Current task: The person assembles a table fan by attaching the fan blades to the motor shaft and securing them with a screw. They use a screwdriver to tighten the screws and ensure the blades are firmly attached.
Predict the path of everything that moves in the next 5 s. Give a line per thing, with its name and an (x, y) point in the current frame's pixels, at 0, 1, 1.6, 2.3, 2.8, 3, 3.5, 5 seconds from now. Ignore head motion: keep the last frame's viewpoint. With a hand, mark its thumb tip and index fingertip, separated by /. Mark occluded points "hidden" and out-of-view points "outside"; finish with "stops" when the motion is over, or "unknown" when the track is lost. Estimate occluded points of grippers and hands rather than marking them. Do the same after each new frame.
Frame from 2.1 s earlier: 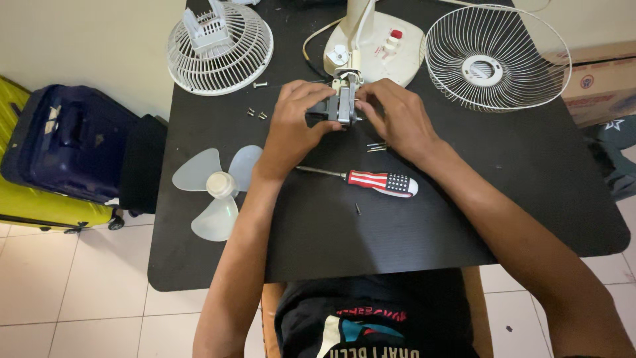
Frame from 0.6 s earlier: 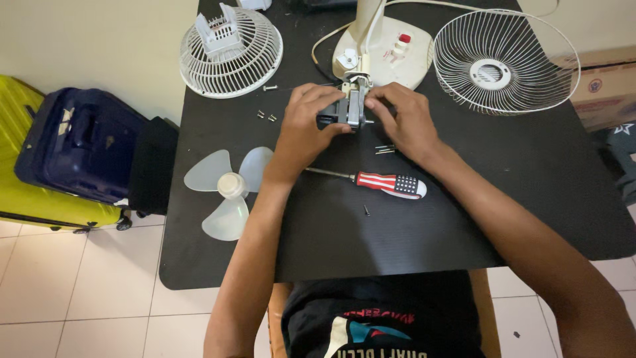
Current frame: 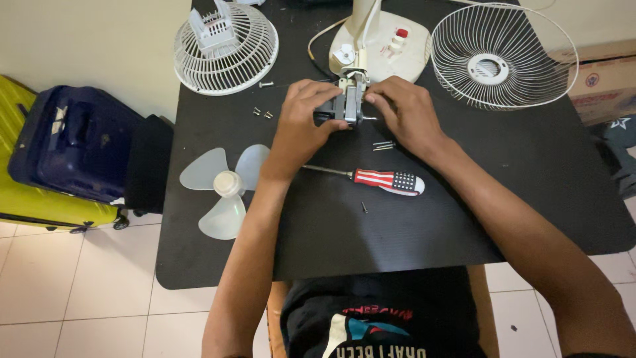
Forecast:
flag-patterned screwdriver: (366, 177) (366, 177) (366, 177) (366, 177) (366, 177) (366, 177) (366, 177) (427, 112)
left hand: (345, 127)/(340, 90) (344, 127)/(339, 90) (345, 126)/(341, 88) (345, 125)/(342, 88) (343, 125)/(342, 88) (343, 127)/(341, 88) (345, 128)/(341, 89) (350, 115)/(340, 84)
right hand: (369, 99)/(369, 92) (367, 102)/(368, 93) (368, 103)/(372, 94) (366, 103)/(371, 93) (366, 99)/(369, 94) (367, 106)/(372, 92) (365, 102)/(370, 95) (427, 129)/(437, 111)

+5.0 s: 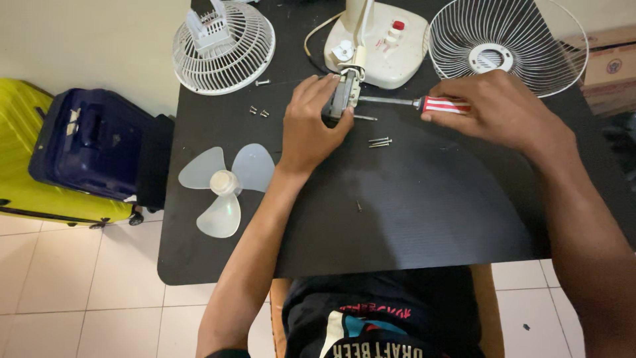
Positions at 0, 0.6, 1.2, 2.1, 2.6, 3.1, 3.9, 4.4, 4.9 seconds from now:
flag-patterned screwdriver: (429, 103) (426, 105) (425, 109) (424, 103) (420, 111) (419, 104) (418, 109) (417, 102) (416, 101)
right hand: (428, 122)/(439, 102) (425, 121)/(434, 103) (424, 127)/(435, 109) (423, 120)/(436, 93) (413, 133)/(427, 102) (412, 121)/(426, 97) (409, 124)/(419, 101) (413, 116)/(420, 97) (408, 113)/(415, 96)

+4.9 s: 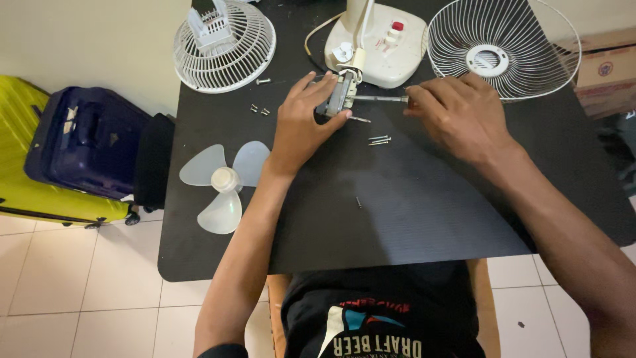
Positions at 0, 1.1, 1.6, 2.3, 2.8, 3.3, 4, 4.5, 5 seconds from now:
flag-patterned screwdriver: (414, 99) (410, 102) (413, 118) (415, 108) (416, 113) (417, 105) (416, 109) stops
left hand: (347, 114)/(334, 78) (347, 114)/(334, 78) (349, 115)/(336, 80) (350, 116)/(338, 82) (349, 116)/(337, 81) (348, 116)/(337, 80) (346, 116)/(334, 79) (346, 109)/(331, 72) (270, 104)/(273, 98)
right hand: (407, 111)/(414, 94) (401, 113)/(409, 96) (396, 138)/(409, 111) (405, 124)/(419, 105) (409, 133)/(411, 101) (411, 121)/(423, 99) (406, 124)/(423, 104) stops

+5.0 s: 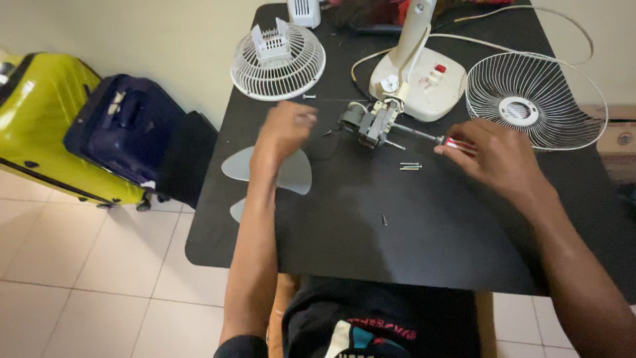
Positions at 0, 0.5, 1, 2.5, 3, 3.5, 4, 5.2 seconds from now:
left hand: (314, 114)/(317, 109) (367, 115)/(368, 88) (388, 132)/(382, 103) (388, 134)/(383, 104) (389, 134)/(382, 104) (391, 133)/(384, 105) (392, 132)/(387, 102) (387, 134)/(383, 106)
right hand: (441, 151)/(454, 135) (440, 156)/(454, 134) (442, 155)/(454, 139) (446, 156)/(453, 143) (444, 155)/(452, 133) (451, 148)/(466, 131) (445, 158)/(460, 132) (440, 153)/(452, 135)

